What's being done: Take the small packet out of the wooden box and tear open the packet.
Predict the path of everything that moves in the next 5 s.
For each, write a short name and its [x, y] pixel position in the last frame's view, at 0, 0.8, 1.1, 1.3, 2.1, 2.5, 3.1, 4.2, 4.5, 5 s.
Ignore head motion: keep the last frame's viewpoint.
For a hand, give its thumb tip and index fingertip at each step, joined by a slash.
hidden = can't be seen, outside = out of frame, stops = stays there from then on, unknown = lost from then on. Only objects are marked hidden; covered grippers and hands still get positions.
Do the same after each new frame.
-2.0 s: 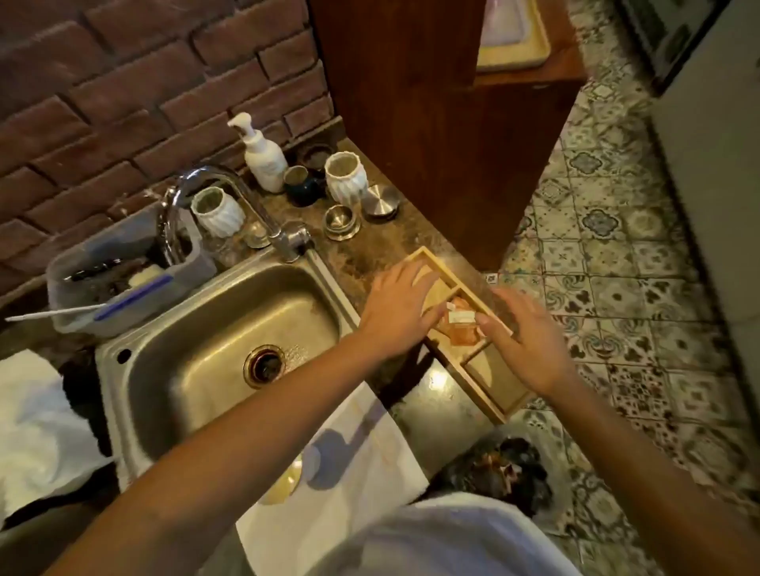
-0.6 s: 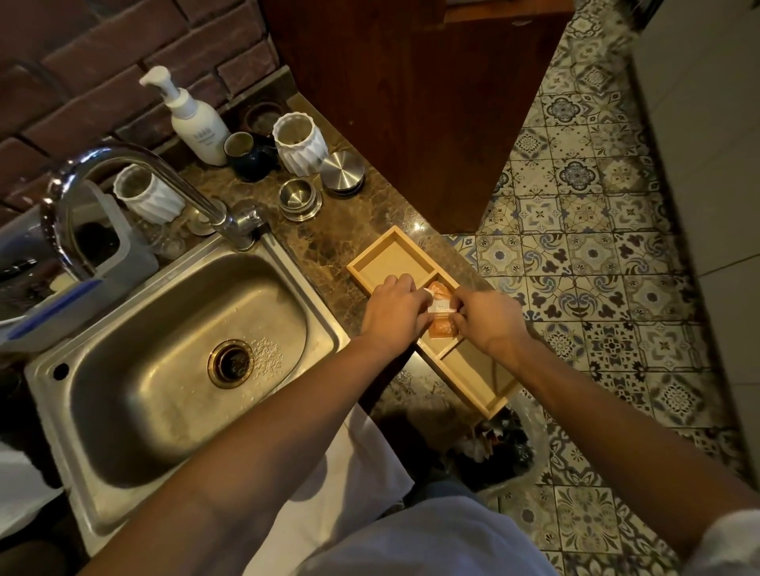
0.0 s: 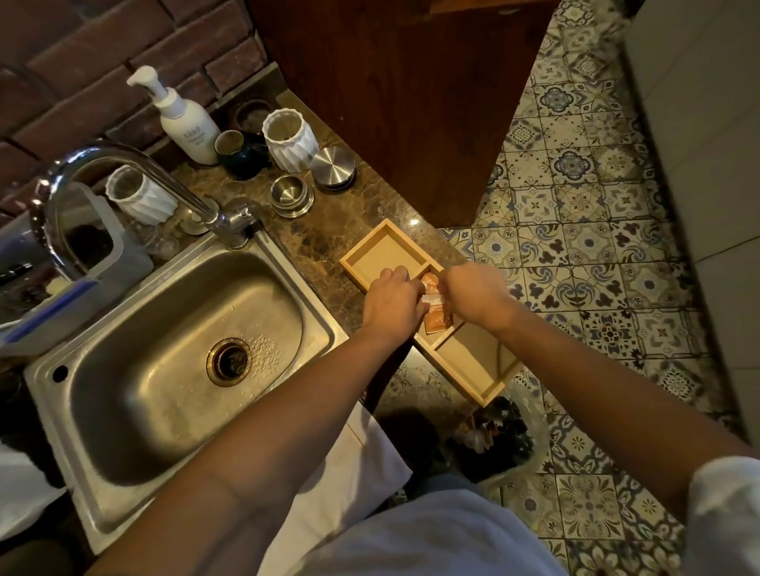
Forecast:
small orange and white packet: [435, 311] [376, 349] [295, 419] [218, 496] outside outside outside outside outside outside
left hand: [429, 299]/[422, 284] [361, 331]/[366, 334] [264, 394]/[283, 380] [193, 461]/[215, 441] outside outside outside outside outside outside
right hand: [451, 290]/[448, 292] [394, 334]/[387, 327] [322, 393]/[308, 384] [247, 467]/[233, 456] outside outside outside outside outside outside

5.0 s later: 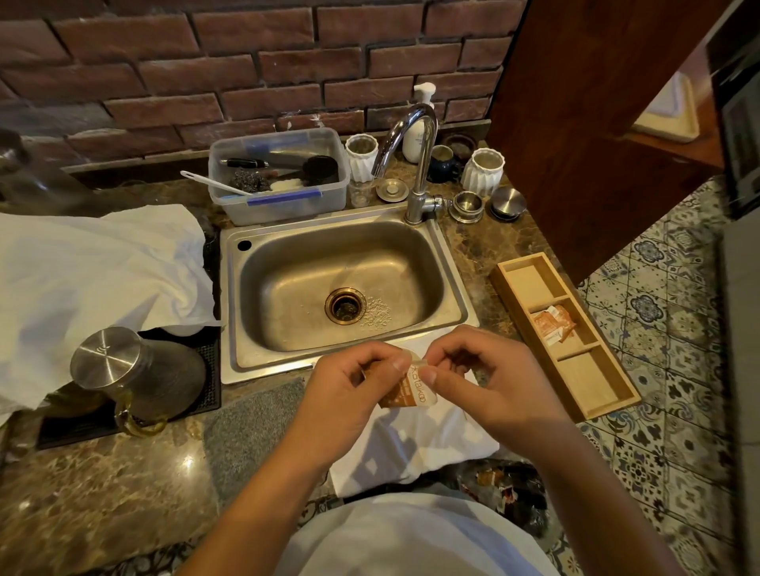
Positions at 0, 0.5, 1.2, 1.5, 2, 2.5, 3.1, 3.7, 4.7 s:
small orange and white packet: [405, 385] [397, 385] [403, 376] [401, 376] [400, 381] [396, 383] [379, 374] [385, 377] [380, 382]
left hand: [406, 358]/[417, 366] [400, 363]/[410, 369] [405, 348]/[415, 355] [411, 357]/[414, 368] [405, 366]/[415, 369] [409, 357]/[422, 362] [397, 365]/[402, 371] [396, 363]/[408, 359] [402, 374]/[393, 392]
right hand: [426, 372]/[426, 366] [415, 368]/[417, 364] [427, 355]/[424, 351] [428, 367]/[424, 361] [421, 365]/[417, 359] [418, 357]/[415, 349] [412, 371]/[408, 364] [406, 359]/[404, 353] [416, 373]/[412, 367]

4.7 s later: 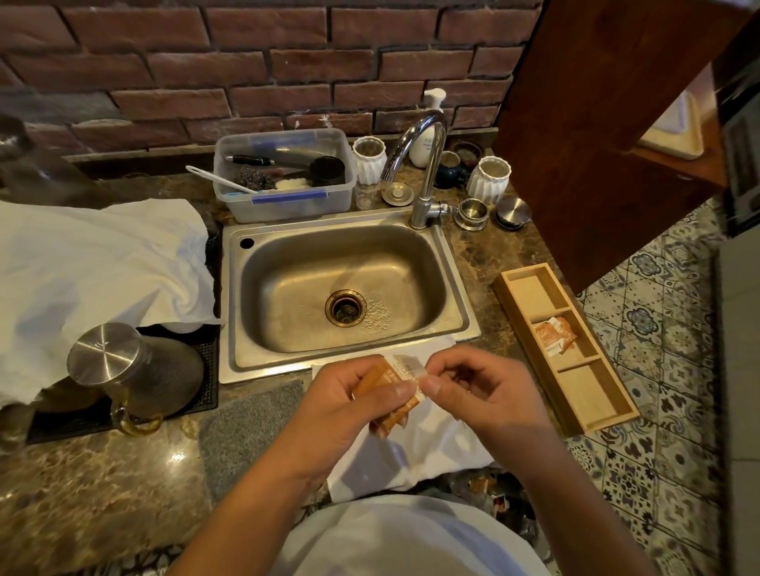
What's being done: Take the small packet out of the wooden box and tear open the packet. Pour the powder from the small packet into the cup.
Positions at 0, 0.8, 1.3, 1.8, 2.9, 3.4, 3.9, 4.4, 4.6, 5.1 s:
small orange and white packet: [387, 392] [396, 397] [387, 385] [385, 395] [384, 378] [435, 387] [503, 395] [512, 402] [513, 403] [483, 387]
small white strip of packet wrapper: hidden [426, 359] [403, 355] [413, 377] [457, 343] [496, 362] [562, 381] [521, 398] stops
left hand: [410, 385]/[399, 402] [411, 383]/[417, 394] [404, 375]/[406, 391] [409, 395]/[402, 406] [388, 359]/[392, 383] [438, 369]/[447, 390] [504, 386]/[515, 396] [509, 392]/[518, 398] [512, 396]/[521, 402] [483, 382]/[490, 381]
right hand: [425, 385]/[420, 378] [425, 376]/[420, 376] [424, 388]/[419, 376] [424, 394]/[418, 389] [453, 365]/[451, 367] [501, 385]/[493, 385] [569, 400]/[555, 404] [523, 403]/[520, 413] [522, 406]/[521, 420] [515, 394]/[515, 398]

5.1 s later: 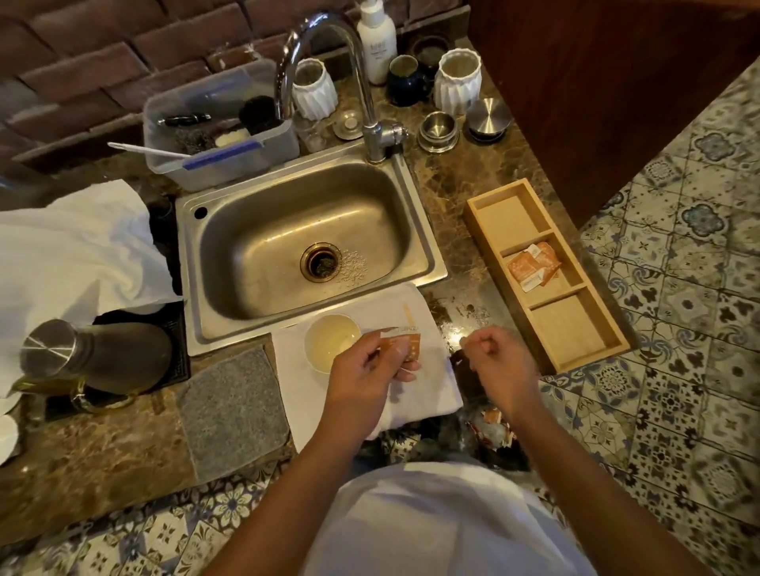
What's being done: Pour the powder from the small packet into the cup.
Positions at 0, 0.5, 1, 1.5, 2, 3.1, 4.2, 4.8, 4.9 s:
small orange and white packet: [400, 346] [362, 337] [339, 352] [334, 367] [338, 373] [339, 369] stops
left hand: [400, 341]/[409, 338] [355, 333]/[367, 323] [324, 358]/[333, 359] [324, 367]/[329, 389] [330, 371]/[329, 397] [328, 369]/[325, 393] [323, 365]/[326, 393] stops
right hand: [467, 342]/[467, 346] [373, 354]/[368, 354] [348, 358]/[353, 369] [347, 361]/[349, 384] [348, 366]/[348, 388] [351, 359]/[355, 383] [343, 356]/[351, 385] stops

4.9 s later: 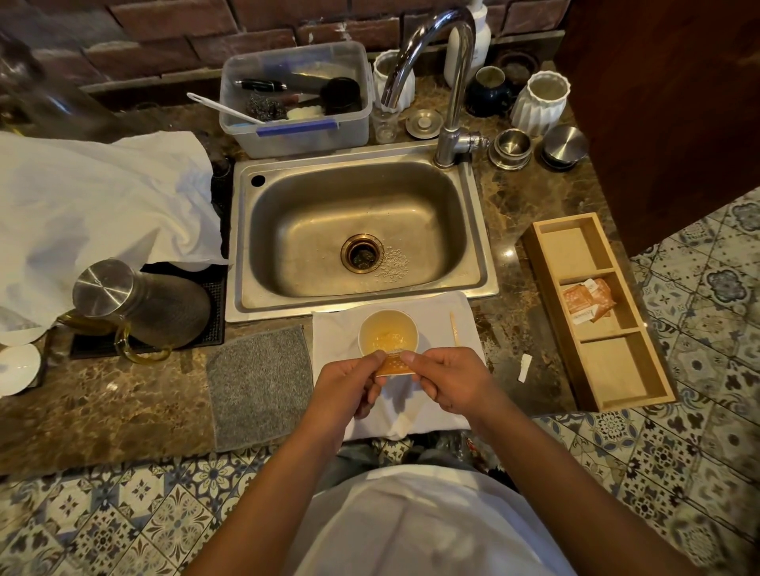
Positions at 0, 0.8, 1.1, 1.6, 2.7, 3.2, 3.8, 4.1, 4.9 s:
right hand: [402, 351]/[413, 383] [407, 345]/[414, 378] [405, 348]/[409, 378] [403, 353]/[413, 382] [398, 356]/[415, 388] [406, 348]/[414, 377] [401, 352]/[408, 371] [405, 354]/[408, 366] [413, 361]/[408, 347]

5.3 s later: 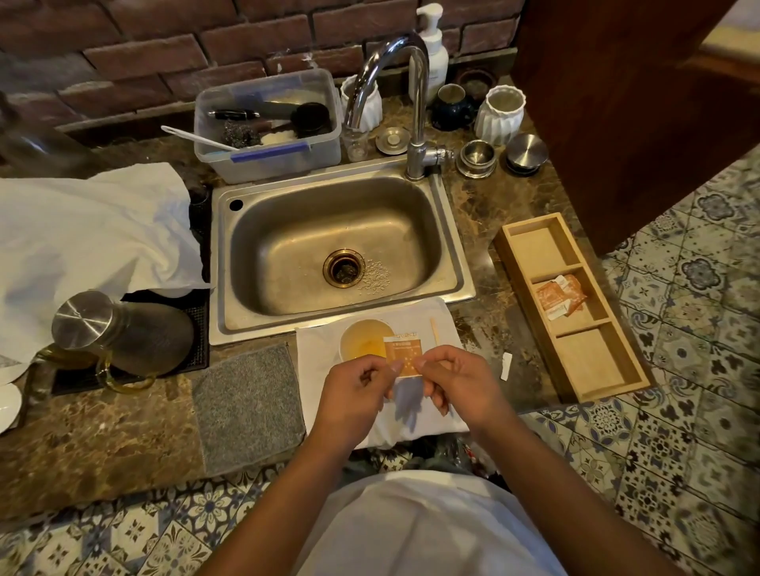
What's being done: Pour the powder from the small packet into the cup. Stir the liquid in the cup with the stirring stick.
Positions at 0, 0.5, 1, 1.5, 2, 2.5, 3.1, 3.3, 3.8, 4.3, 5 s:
small orange and white packet: [404, 355] [470, 362] [503, 376] [504, 380] [508, 379] [509, 378] [511, 377] [511, 377] [511, 377] hidden hidden
thin wooden stirring stick: [435, 334] [435, 334] [435, 334] [435, 334] [435, 334] [435, 334] [435, 334] [435, 334] [438, 346] [437, 335] [400, 327]
left hand: [397, 362]/[398, 385] [458, 363]/[461, 377] [494, 373]/[493, 389] [491, 377]/[491, 386] [497, 374]/[486, 374] [438, 354]/[437, 359] [338, 343]/[329, 352] [342, 343]/[337, 358] [343, 346]/[339, 369] [348, 355]/[343, 374] [349, 357]/[345, 375]
right hand: [415, 361]/[417, 370] [483, 376]/[479, 389] [510, 385]/[505, 399] [509, 391]/[510, 409] [512, 383]/[514, 396] [454, 357]/[461, 364] [434, 360]/[445, 355] [437, 364]/[447, 362] [439, 370]/[450, 375] [437, 353]/[439, 358] [415, 338]/[421, 348]

